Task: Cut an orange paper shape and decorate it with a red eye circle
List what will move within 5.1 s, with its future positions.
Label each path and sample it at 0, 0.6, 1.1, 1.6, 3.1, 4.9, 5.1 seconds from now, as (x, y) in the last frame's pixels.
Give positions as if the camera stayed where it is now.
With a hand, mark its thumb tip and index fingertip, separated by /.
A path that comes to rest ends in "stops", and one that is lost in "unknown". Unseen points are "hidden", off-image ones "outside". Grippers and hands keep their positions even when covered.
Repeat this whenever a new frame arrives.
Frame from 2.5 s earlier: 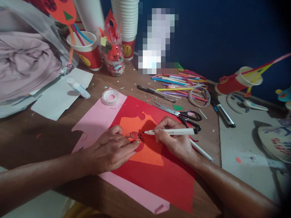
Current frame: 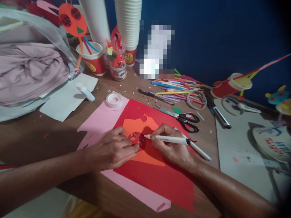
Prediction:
white marker with black end: (168, 139) (168, 139) (168, 139) (169, 139) (171, 137) (174, 132) (171, 135)
right hand: (152, 137)/(156, 141) (152, 137)/(154, 140) (152, 137)/(155, 140) (152, 137)/(156, 140) (155, 136)/(158, 139) (161, 131)/(158, 126) (161, 134)/(157, 126)

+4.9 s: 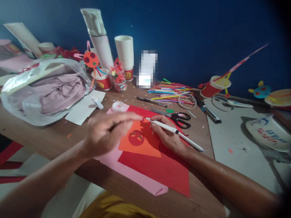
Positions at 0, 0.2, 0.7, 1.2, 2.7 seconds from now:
white marker with black end: (163, 125) (160, 127) (166, 121) (165, 116) (159, 123)
right hand: (153, 125)/(151, 122) (153, 127)/(150, 121) (160, 118)/(153, 114) (159, 116)/(159, 116) (154, 124)/(152, 128)

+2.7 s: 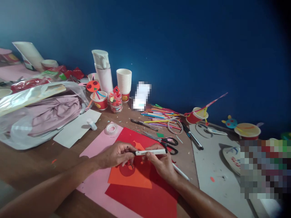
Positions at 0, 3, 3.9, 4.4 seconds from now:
white marker with black end: (151, 152) (166, 169) stops
right hand: (147, 152)/(144, 155) (137, 168)/(136, 168) (141, 163)/(140, 166) (139, 158)/(135, 163)

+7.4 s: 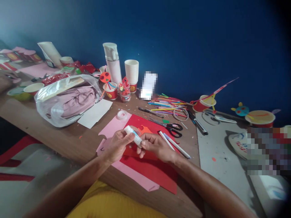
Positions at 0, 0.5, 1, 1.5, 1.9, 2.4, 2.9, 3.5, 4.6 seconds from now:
white and blue glue tube: (134, 136) (136, 134) (136, 133) (136, 131) (152, 128) (153, 127) (151, 131) (150, 132) (162, 122)
left hand: (136, 135)/(141, 134) (136, 131)/(140, 133) (135, 130)/(140, 132) (135, 131)/(140, 130) (150, 139)/(152, 129) (144, 146)/(144, 145) (146, 146)/(145, 145) (147, 148)/(145, 146) (149, 139)/(150, 138)
right hand: (140, 143)/(140, 148) (143, 140)/(141, 153) (143, 138)/(142, 149) (143, 137)/(143, 142) (156, 126)/(155, 126) (151, 129)/(153, 129) (149, 133)/(150, 132) (148, 134)/(150, 133) (160, 123)/(161, 121)

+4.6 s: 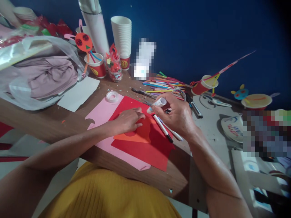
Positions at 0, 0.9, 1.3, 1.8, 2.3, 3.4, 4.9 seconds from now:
white and blue glue tube: (157, 105) (159, 100) (159, 98) (159, 99) (158, 101) (155, 104) (144, 119)
left hand: (142, 124)/(143, 122) (135, 119)/(137, 122) (135, 114)/(140, 114) (140, 115)/(143, 114) (139, 116)/(141, 116) (137, 128)/(136, 126) (140, 132)/(138, 129)
right hand: (155, 107)/(156, 104) (157, 103)/(158, 99) (159, 101)/(159, 94) (157, 102)/(157, 96) (156, 104)/(155, 98) (153, 106)/(152, 104) (142, 122)/(142, 119)

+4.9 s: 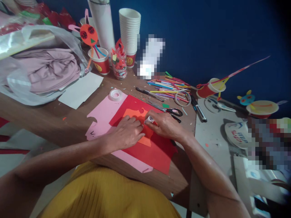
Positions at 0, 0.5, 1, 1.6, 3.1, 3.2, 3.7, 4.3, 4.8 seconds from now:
white and blue glue tube: (149, 120) (147, 120) (146, 121) (150, 118) (149, 121) (151, 120) (159, 108) (158, 102) (161, 95)
left hand: (144, 133)/(141, 130) (144, 133)/(140, 130) (144, 134)/(140, 131) (145, 134)/(141, 131) (144, 134)/(141, 130) (145, 134)/(142, 130) (143, 128)/(142, 130) (142, 125)/(140, 121) (143, 125)/(142, 123)
right hand: (147, 123)/(146, 120) (146, 124)/(145, 121) (146, 123)/(144, 122) (149, 122)/(147, 119) (148, 124)/(146, 120) (150, 122)/(148, 120) (157, 110)/(156, 107) (161, 105)/(162, 102) (163, 100)/(161, 93)

